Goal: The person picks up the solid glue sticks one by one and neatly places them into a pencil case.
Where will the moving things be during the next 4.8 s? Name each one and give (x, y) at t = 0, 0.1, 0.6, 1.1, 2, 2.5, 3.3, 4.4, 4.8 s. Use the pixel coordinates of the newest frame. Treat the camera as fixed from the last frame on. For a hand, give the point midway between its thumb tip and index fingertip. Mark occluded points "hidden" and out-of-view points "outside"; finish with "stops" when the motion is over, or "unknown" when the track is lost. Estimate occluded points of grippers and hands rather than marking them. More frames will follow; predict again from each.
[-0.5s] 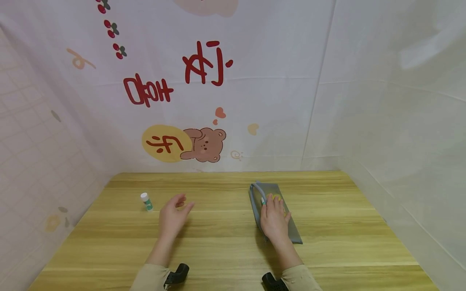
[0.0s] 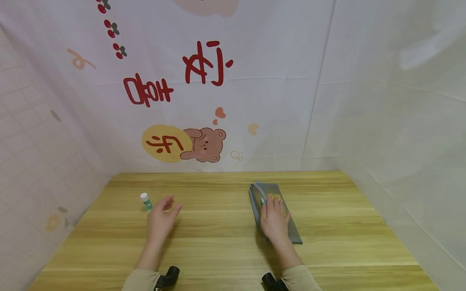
green and white glue stick: (146, 201) (146, 201) (146, 201) (146, 201) (146, 201) (146, 201) (147, 202) (162, 203) (174, 203)
left hand: (176, 202) (174, 203) (161, 203) (143, 201) (137, 197) (139, 197) (143, 199) (160, 199) (172, 199)

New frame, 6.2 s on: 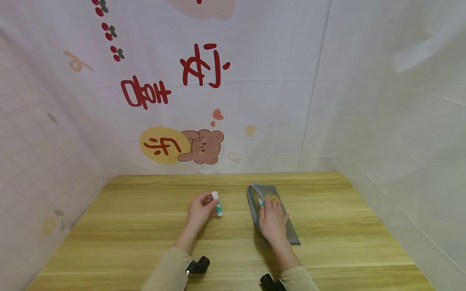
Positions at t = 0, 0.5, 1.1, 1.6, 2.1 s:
green and white glue stick: (217, 204) (234, 206) (248, 206) (253, 208) (257, 209)
left hand: (217, 198) (235, 200) (249, 200) (254, 202) (255, 204)

